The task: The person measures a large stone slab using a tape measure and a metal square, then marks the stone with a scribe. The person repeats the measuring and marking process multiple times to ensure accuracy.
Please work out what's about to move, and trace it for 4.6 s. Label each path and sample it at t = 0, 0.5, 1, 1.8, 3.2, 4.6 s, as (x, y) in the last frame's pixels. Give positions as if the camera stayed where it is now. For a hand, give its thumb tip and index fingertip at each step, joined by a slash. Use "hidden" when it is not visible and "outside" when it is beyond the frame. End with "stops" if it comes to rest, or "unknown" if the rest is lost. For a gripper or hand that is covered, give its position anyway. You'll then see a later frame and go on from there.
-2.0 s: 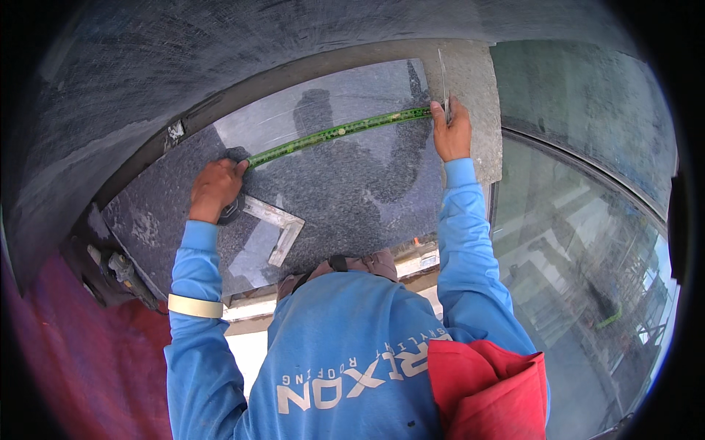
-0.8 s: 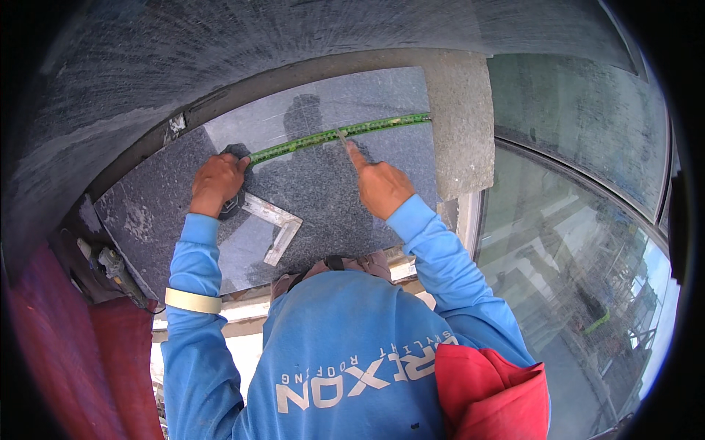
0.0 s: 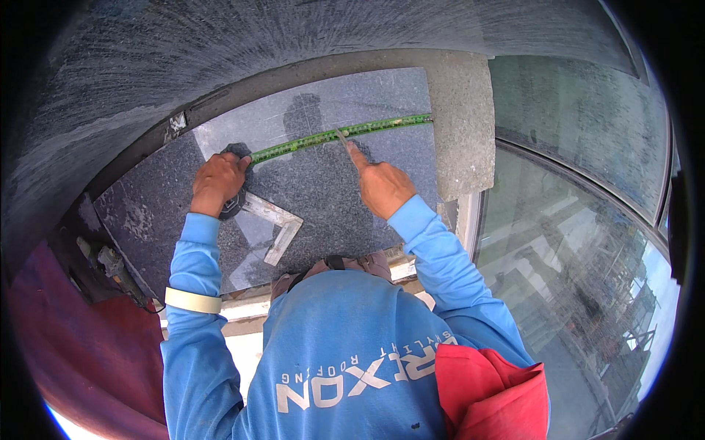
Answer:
tape measure with green tape: (232, 203) (233, 204) (233, 203) (232, 202) (210, 171) (216, 171)
pointed metal scribe blade: (349, 148) (348, 148) (346, 150) (341, 144) (404, 139) (335, 107)
left hand: (247, 157)/(230, 167) (248, 158)/(231, 167) (248, 159)/(234, 170) (246, 159)/(233, 171) (232, 127)/(217, 147) (235, 125)/(218, 139)
right hand: (373, 183)/(356, 146) (368, 183)/(355, 145) (358, 187)/(351, 147) (355, 186)/(348, 144) (399, 172)/(413, 134) (353, 145)/(340, 109)

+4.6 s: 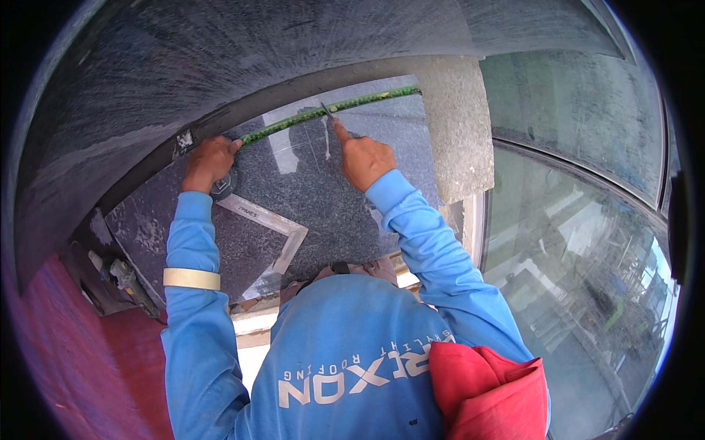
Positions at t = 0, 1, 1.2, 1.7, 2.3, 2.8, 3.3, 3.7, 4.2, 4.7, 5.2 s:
tape measure with green tape: (224, 185) (222, 186) (223, 186) (224, 187) (222, 186) (223, 185) (226, 206) (208, 226) (202, 240) (218, 259) (218, 259)
L-shaped metal square: (277, 222) (277, 222) (277, 222) (277, 222) (277, 222) (277, 222) (277, 222) (277, 222) (277, 222) (272, 217) (323, 201)
pointed metal scribe blade: (333, 119) (331, 118) (331, 119) (331, 119) (330, 116) (331, 118) (427, 127) (381, 151) (332, 195) (289, 251) (373, 216)
left hand: (239, 140)/(224, 154) (240, 141)/(226, 154) (240, 140)/(229, 154) (240, 140)/(229, 153) (239, 140)/(227, 152) (240, 139)/(228, 150) (245, 164)/(236, 173) (217, 183)/(212, 197) (197, 227)/(200, 224) (199, 225)/(182, 210) (323, 273)/(310, 218)
right hand: (352, 154)/(337, 120) (353, 149)/(340, 120) (349, 151)/(336, 119) (347, 151)/(335, 119) (346, 150)/(334, 118) (345, 146)/(333, 118) (423, 149)/(432, 118) (380, 177)/(388, 141) (351, 214)/(342, 194) (304, 242)/(291, 240) (326, 250)/(322, 240)

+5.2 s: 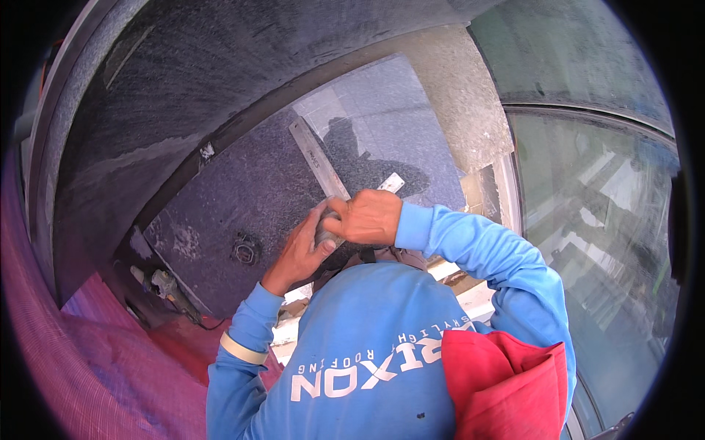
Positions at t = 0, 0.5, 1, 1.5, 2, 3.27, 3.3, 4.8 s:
L-shaped metal square: (325, 174) (303, 111) (324, 111) (322, 114) stops
pointed metal scribe blade: (386, 188) (410, 129) (370, 148) (343, 181) (364, 175) (367, 173) (368, 172) (346, 146)
left hand: (338, 245)/(326, 201) (275, 123)/(272, 114) (299, 104)/(300, 82) (294, 107)/(280, 92) stops
right hand: (345, 229)/(339, 218) (408, 145)/(414, 132) (368, 162)/(375, 138) (356, 192)/(351, 164) (362, 187)/(366, 162) (375, 190)/(371, 171) (375, 190)/(372, 171) (356, 166)/(346, 145)

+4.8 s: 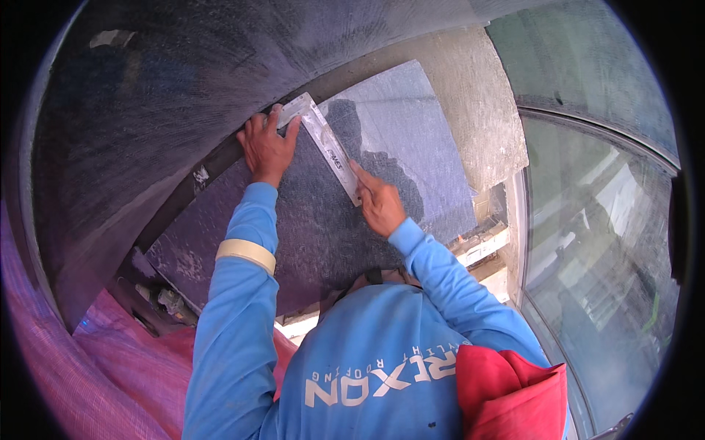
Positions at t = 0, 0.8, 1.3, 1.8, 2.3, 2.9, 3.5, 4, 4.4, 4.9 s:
tape measure with green tape: hidden hidden hidden hidden hidden (248, 277) (214, 306) (336, 262) (292, 251) (233, 231)
L-shaped metal square: (321, 132) (321, 134) (321, 132) (322, 133) (299, 157) (305, 237) (258, 256) stops
pointed metal scribe blade: (354, 168) (366, 189) (349, 158) (362, 173) (477, 180) (404, 188) (302, 263) (349, 217) (402, 163) (429, 77)
left hand: (297, 122)/(276, 108) (297, 122)/(277, 107) (297, 119)/(276, 106) (300, 118)/(278, 104) (272, 142)/(254, 124) (280, 226)/(248, 214) (223, 298)/(195, 296) (346, 278)/(328, 223) (305, 258)/(291, 227) (242, 194)/(237, 208)
right hand: (364, 190)/(354, 167) (371, 196)/(359, 172) (357, 169)/(345, 145) (368, 186)/(359, 163) (477, 198)/(477, 175) (410, 208)/(403, 181) (315, 276)/(291, 248) (346, 244)/(346, 206) (385, 192)/(388, 159) (410, 92)/(419, 86)

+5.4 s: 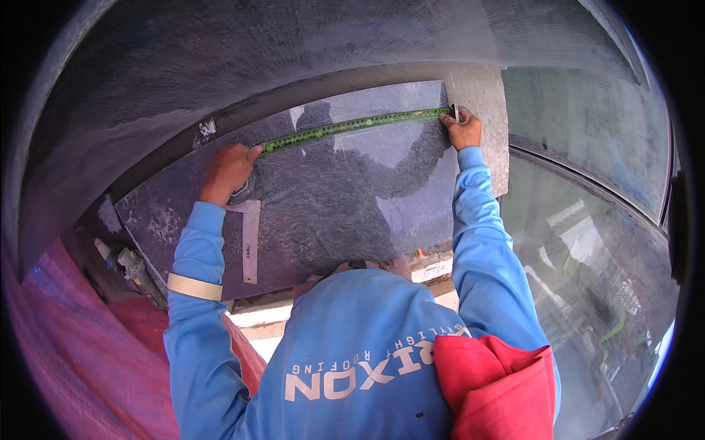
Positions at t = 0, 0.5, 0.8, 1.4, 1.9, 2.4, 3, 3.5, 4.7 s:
pointed metal scribe blade: (456, 107) (461, 111) (461, 107) (459, 109) (471, 113) (325, 171) (323, 167) stops
right hand: (442, 115)/(448, 111) (442, 114)/(447, 113) (444, 112)/(449, 114) (441, 111)/(447, 114) (455, 113)/(472, 110) (323, 182)/(324, 162) (319, 172)/(324, 155) stops

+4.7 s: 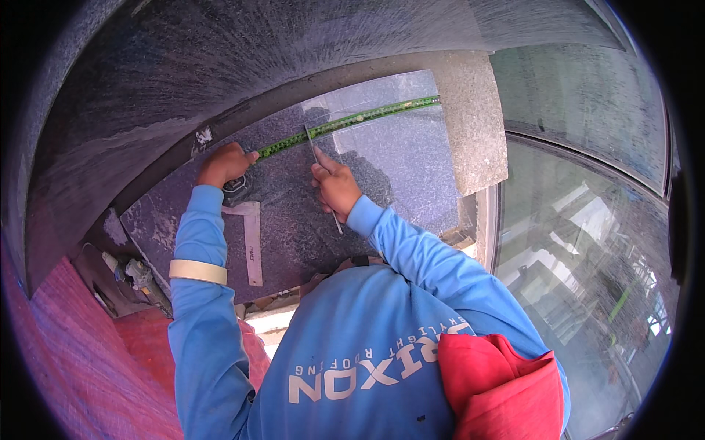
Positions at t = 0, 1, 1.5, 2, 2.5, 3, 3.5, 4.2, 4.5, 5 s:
tape measure with green tape: (235, 186) (235, 187) (245, 195) (199, 252) stops
L-shaped metal square: (252, 227) (252, 227) (252, 227) (251, 213) (253, 224) (285, 131) (301, 128) stops
pointed metal scribe blade: (317, 159) (321, 167) (383, 162) (441, 144) (372, 197) (394, 190) (400, 190) (404, 191) (407, 195) (411, 192)
left hand: (255, 154)/(237, 159) (255, 154)/(236, 159) (272, 160)/(257, 160) (257, 232)/(242, 207) (230, 211)/(222, 190) (253, 120)/(246, 103) (274, 112)/(265, 94) stops
right hand: (314, 168)/(316, 151) (319, 176)/(319, 156) (378, 175)/(381, 152) (430, 173)/(438, 143) (375, 214)/(377, 188) (393, 207)/(399, 182) (399, 205)/(404, 182) (401, 207)/(407, 185) (403, 207)/(410, 185) (406, 205)/(414, 183)

